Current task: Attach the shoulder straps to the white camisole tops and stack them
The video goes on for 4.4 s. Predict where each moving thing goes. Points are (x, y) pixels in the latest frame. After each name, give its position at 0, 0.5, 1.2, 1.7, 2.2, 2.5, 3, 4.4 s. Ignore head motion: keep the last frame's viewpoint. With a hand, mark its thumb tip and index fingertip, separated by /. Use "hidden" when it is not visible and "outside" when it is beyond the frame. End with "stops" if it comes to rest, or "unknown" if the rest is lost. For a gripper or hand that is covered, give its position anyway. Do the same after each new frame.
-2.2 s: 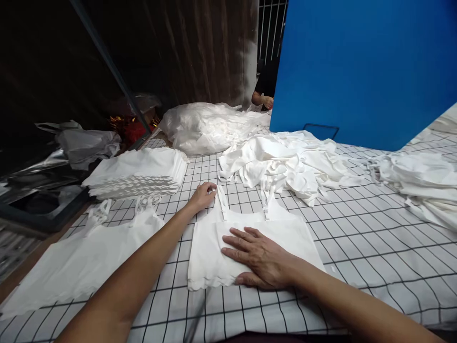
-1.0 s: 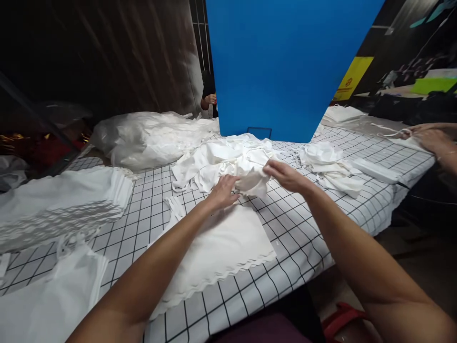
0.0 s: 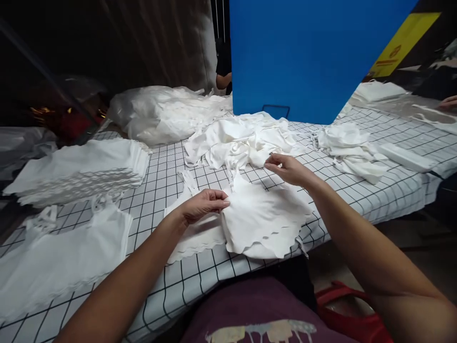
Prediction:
white camisole top with straps: (264, 217) (247, 205) (249, 205) (256, 202) (257, 209) (252, 207) (242, 208) (234, 167)
left hand: (233, 204)/(231, 204) (207, 200)/(206, 205) (202, 198)/(194, 204) (204, 195)/(197, 197) (268, 182)/(255, 188) (256, 185)/(251, 187) (240, 183)/(237, 191) (233, 121)/(229, 121)
right hand: (262, 165)/(263, 169) (269, 166)/(280, 174) (293, 186)/(302, 187) (311, 178)/(313, 184) (262, 170)/(264, 184) (255, 176)/(250, 181) (241, 184)/(244, 187) (217, 125)/(221, 124)

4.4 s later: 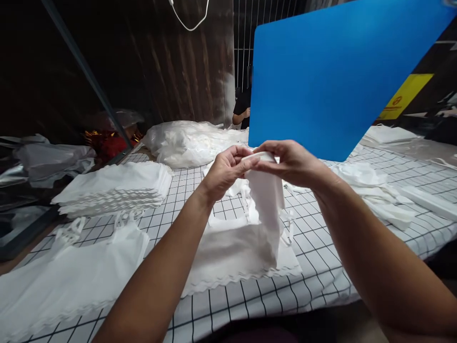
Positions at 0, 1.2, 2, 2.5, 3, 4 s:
white camisole top with straps: (267, 205) (329, 139) (199, 107) (228, 226) (234, 241) (237, 243)
left hand: (264, 164)/(257, 161) (278, 229)/(277, 227) unknown
right hand: (250, 166)/(252, 164) (355, 62)/(360, 74) (264, 71)/(250, 78) (277, 226)/(273, 225) (295, 250)/(286, 246) (304, 272)/(287, 261)

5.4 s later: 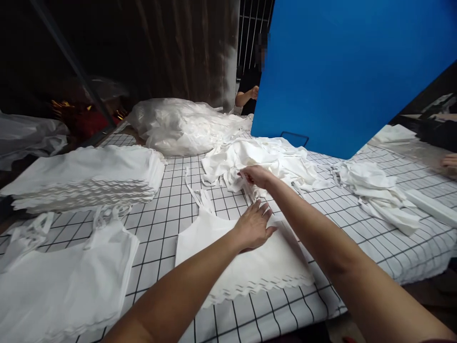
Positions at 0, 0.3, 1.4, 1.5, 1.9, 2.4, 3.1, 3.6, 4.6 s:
left hand: (279, 227)/(272, 210) (278, 227)/(272, 210) (277, 230)/(272, 203) (277, 231)/(274, 209) (256, 209)/(265, 210) (265, 230)/(259, 226) (264, 228)/(262, 229) (265, 225)/(265, 229) (264, 228)/(258, 233)

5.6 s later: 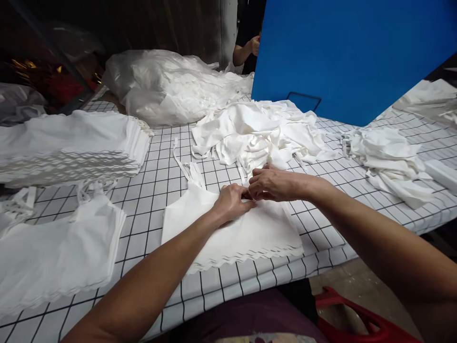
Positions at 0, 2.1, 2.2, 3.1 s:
white camisole top with straps: (234, 232) (222, 232) (218, 233) (228, 232)
left hand: (257, 204)/(255, 204) (216, 196)/(220, 183) (215, 196)/(220, 185) (216, 197)/(220, 190)
right hand: (257, 195)/(259, 199) (178, 154)/(167, 157) (173, 155)/(167, 158) (196, 189)/(211, 186)

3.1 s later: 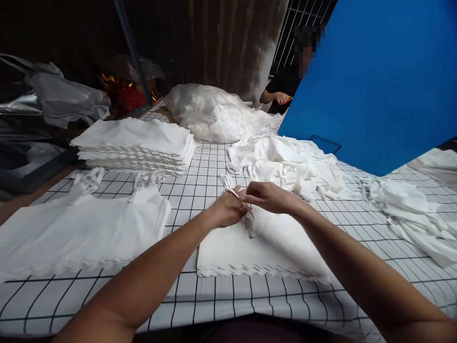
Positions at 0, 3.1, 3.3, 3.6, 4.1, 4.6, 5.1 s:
left hand: (247, 209)/(249, 204) (251, 212)/(254, 203) (254, 211)/(257, 205) (239, 181)/(240, 177) (236, 219)/(231, 212) (242, 202)/(236, 207) (238, 203)/(235, 208)
right hand: (241, 196)/(250, 197) (311, 282)/(296, 290) (311, 239)/(301, 249) (254, 178)/(252, 184) (243, 196)/(247, 198) (243, 193)/(247, 196) (240, 200)/(234, 195)

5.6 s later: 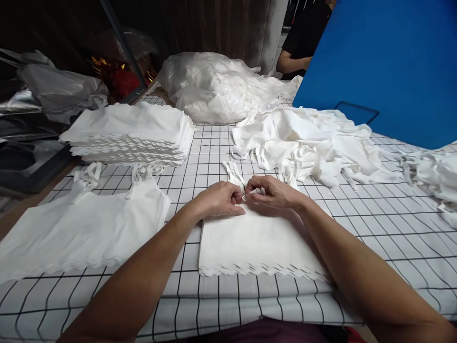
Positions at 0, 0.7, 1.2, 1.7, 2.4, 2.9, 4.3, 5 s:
white camisole top with straps: (258, 238) (258, 241) (257, 240) (257, 241) (259, 241) (270, 239) (260, 239) (254, 239)
right hand: (250, 197)/(249, 199) (248, 204)/(248, 206) (246, 204)/(245, 205) (247, 206)/(246, 207) (252, 207)/(250, 214) (250, 165)/(248, 166) (222, 164)/(229, 165) (223, 158)/(227, 154)

